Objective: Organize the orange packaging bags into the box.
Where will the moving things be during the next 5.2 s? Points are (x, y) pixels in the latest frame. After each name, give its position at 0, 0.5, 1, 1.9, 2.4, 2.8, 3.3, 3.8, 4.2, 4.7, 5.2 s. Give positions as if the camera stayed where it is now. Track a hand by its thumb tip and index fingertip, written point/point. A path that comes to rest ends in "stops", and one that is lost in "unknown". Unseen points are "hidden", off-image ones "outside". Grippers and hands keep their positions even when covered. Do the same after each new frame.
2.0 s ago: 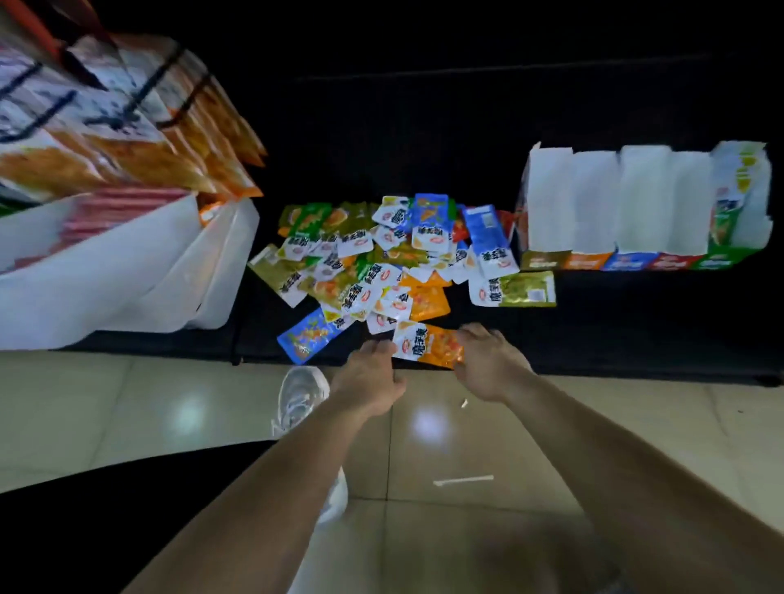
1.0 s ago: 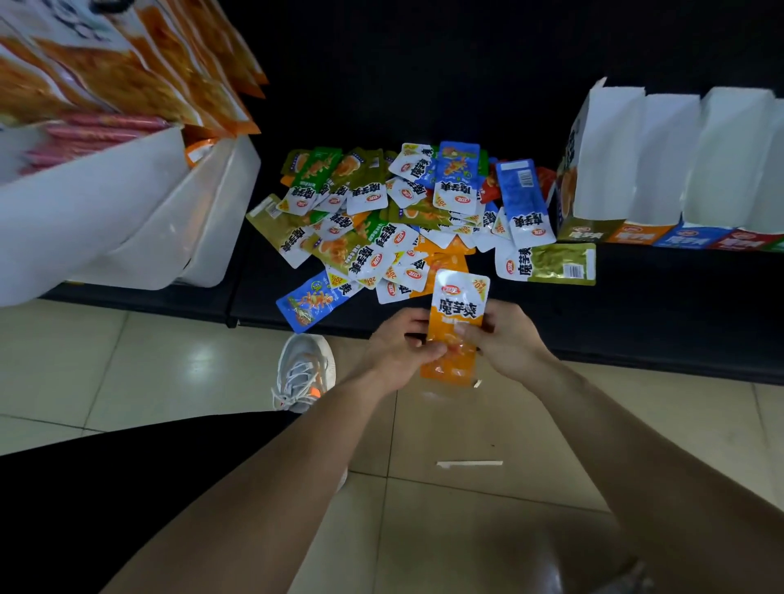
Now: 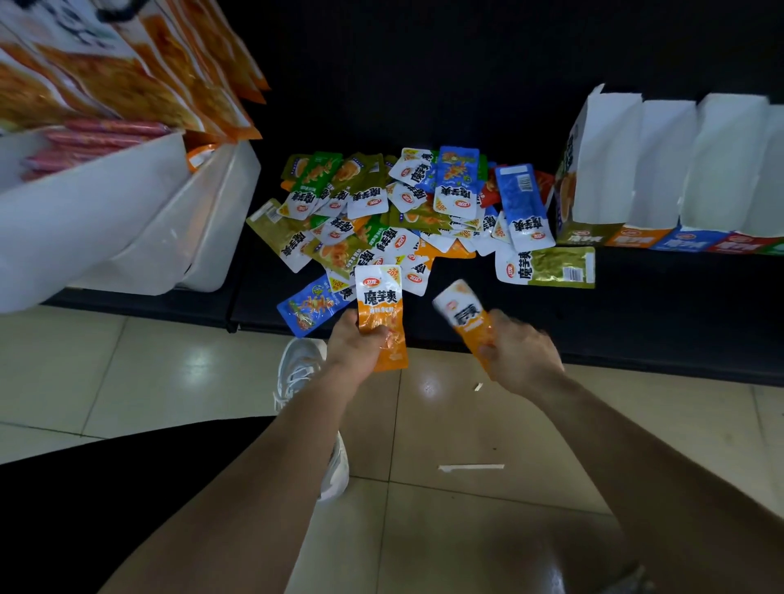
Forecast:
orange snack packet: (381, 316) (417, 301) hidden hidden hidden hidden hidden hidden hidden hidden hidden
orange snack packet: (467, 318) (396, 303) (358, 306) (395, 293) (445, 297) hidden hidden hidden hidden hidden hidden
orange snack packet: hidden hidden (448, 320) (514, 324) (467, 314) (376, 305) (402, 320) (406, 318) (422, 316) (451, 326) (434, 308)
orange snack packet: hidden hidden (461, 279) (461, 279) (463, 284) (464, 288) (489, 314) (515, 321) (538, 316) (506, 331) (452, 326)
left hand: (387, 324)/(380, 315) (409, 311)/(401, 299) (367, 307)/(353, 304) (406, 295)/(392, 279) (473, 307)/(462, 292) (379, 293)/(363, 289) (406, 311)/(395, 305) (412, 310)/(401, 301) (429, 306)/(416, 299) (452, 316)/(459, 302) (458, 320)/(447, 310)
right hand: (482, 345)/(489, 331) (408, 312)/(427, 311) (465, 363)/(470, 331) (520, 316)/(526, 296) (461, 293)/(486, 278) (466, 341)/(465, 308) (471, 331)/(524, 312) (503, 344)/(551, 319) (543, 337)/(552, 320) (518, 332)/(515, 303) (449, 318)/(468, 271)

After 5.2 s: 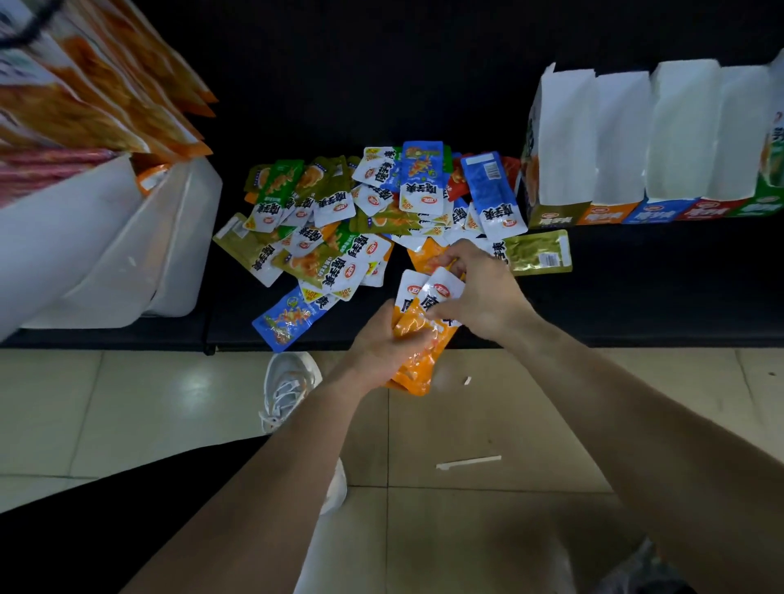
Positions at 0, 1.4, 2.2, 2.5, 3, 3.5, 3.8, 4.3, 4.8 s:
orange snack packet: (429, 325) (496, 252) (641, 198) (626, 219) hidden hidden hidden hidden hidden
orange snack packet: (428, 257) (590, 328) (745, 217) (728, 236) (764, 228) (762, 215) (771, 207) (708, 205) (682, 231)
left hand: (434, 319)/(422, 309) (512, 253)/(500, 224) (680, 172)/(667, 150) (665, 209)/(617, 161) (674, 201)/(606, 156) (639, 184)/(601, 161) (645, 180)/(582, 145) (665, 222)/(636, 170) (706, 271)/(710, 182)
right hand: (424, 317)/(439, 267) (629, 326)/(600, 288) (741, 220)/(754, 162) (716, 240)/(707, 185) (724, 240)/(720, 172) (711, 219)/(717, 159) (702, 221)/(718, 161) (671, 200)/(663, 153) (720, 192)/(674, 185)

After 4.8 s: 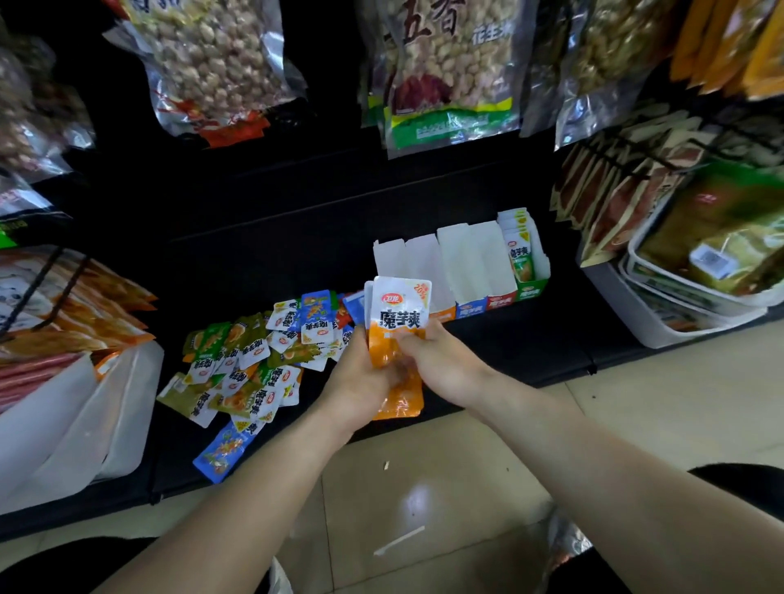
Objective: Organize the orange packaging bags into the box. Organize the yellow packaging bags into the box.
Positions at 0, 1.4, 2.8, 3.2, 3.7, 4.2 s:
orange snack packet: (398, 343) (434, 267) (418, 267) stops
yellow snack packet: (401, 344) (401, 344) (392, 403) (329, 376) (163, 417) (188, 435)
yellow snack packet: hidden hidden (242, 400) (242, 400) (242, 400) (254, 413)
left hand: (413, 359)/(398, 321) (440, 266)/(423, 240) (327, 411)/(322, 397) (316, 387)/(308, 368) (166, 420)/(165, 401) (189, 435)/(189, 425)
right hand: (397, 326)/(399, 319) (465, 347)/(462, 344) (403, 418)/(387, 401) (328, 364)/(328, 370) (270, 403)/(267, 400) (273, 430)/(274, 403)

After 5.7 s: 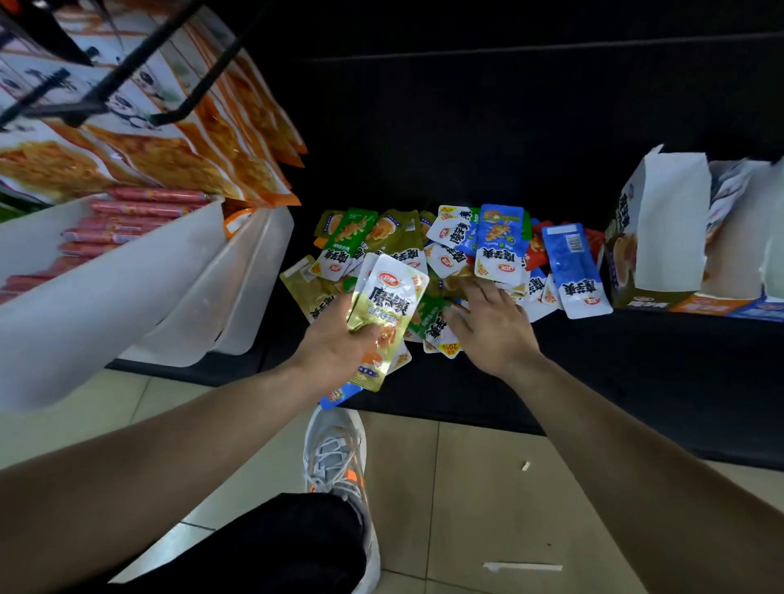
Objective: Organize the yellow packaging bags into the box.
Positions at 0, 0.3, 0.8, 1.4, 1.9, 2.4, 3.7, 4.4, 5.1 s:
yellow snack packet: (386, 318) (399, 324) (409, 334) (441, 322) hidden hidden hidden hidden hidden
yellow snack packet: (469, 290) (474, 303) (515, 334) (472, 344) (446, 340) (439, 349) hidden hidden hidden
yellow snack packet: hidden hidden (478, 294) (478, 294) (521, 336) (511, 357) (432, 325) outside hidden
yellow snack packet: hidden hidden hidden hidden hidden hidden (549, 375) hidden outside
left hand: (377, 320)/(377, 304) (389, 324)/(391, 305) (400, 331)/(403, 315) (448, 306)/(436, 302) (463, 324)/(443, 314) (454, 332)/(429, 317) (453, 319)/(420, 291) outside outside
right hand: (445, 310)/(458, 286) (474, 328)/(488, 286) (495, 349)/(558, 323) (490, 353)/(504, 350) (498, 347)/(559, 345) (524, 365)/(522, 363) (577, 378)/(573, 365) unknown

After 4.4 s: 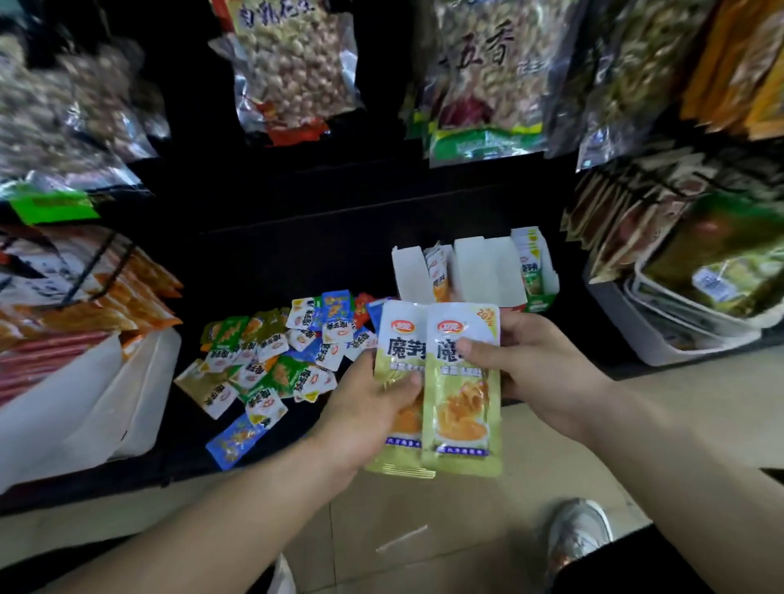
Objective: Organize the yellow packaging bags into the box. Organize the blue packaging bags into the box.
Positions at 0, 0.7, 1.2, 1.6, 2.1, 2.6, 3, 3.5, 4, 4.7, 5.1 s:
yellow snack packet: (463, 388) (438, 323) (462, 316) (456, 310) (466, 310) (471, 306) (467, 307) (462, 319) (405, 303) (415, 274) (414, 286)
left hand: (420, 370)/(418, 354) (435, 317)/(432, 305) (438, 323)/(418, 296) (427, 321)/(413, 294) (411, 300)/(391, 286) (403, 299)/(400, 294) (408, 304)/(391, 294) (445, 314)/(436, 309) (412, 305)/(399, 296) (419, 282)/(406, 266) (400, 274)/(383, 245)
right hand: (454, 349)/(445, 338) (435, 317)/(430, 310) (455, 323)/(451, 303) (453, 322)/(447, 301) (459, 315)/(455, 302) (463, 312)/(460, 293) (459, 314)/(456, 305) (464, 326)/(451, 308) (458, 333)/(452, 341) (459, 344)/(454, 345) (445, 337)/(439, 340)

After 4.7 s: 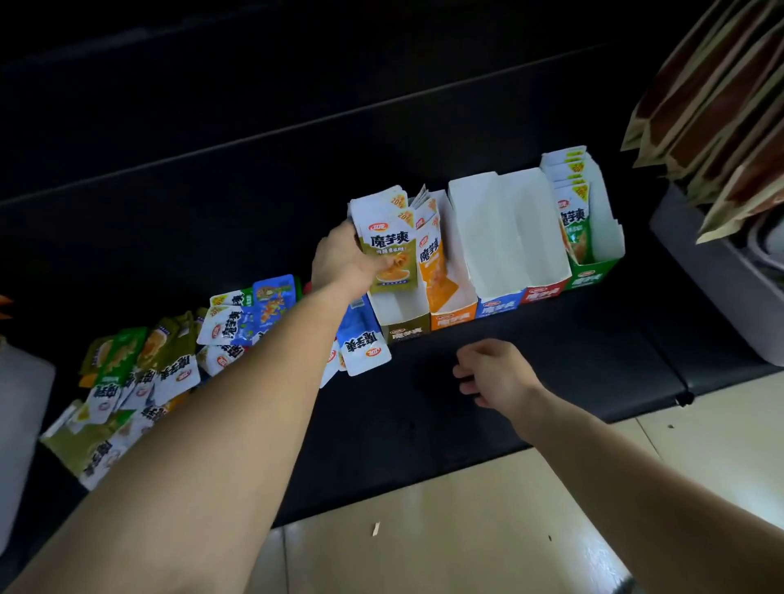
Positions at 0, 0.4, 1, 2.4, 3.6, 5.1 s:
yellow snack packet: (388, 245) (388, 264) stops
blue snack packet: (361, 334) (361, 334) (344, 332) (228, 448) (291, 455) hidden
blue snack packet: hidden hidden (314, 359) (311, 354) (335, 476) (238, 460)
blue snack packet: hidden hidden (219, 392) (219, 392) (219, 392) (308, 443)
left hand: (394, 258)/(372, 232) (359, 248)/(327, 201) (265, 432)/(262, 411) (234, 443)/(231, 453) (292, 457)/(300, 463) (233, 456)/(233, 472)
right hand: (465, 358)/(456, 361) (440, 354)/(431, 359) (352, 416)/(355, 361) (303, 408)/(305, 352) (358, 440)/(340, 442) (365, 469)/(353, 432)

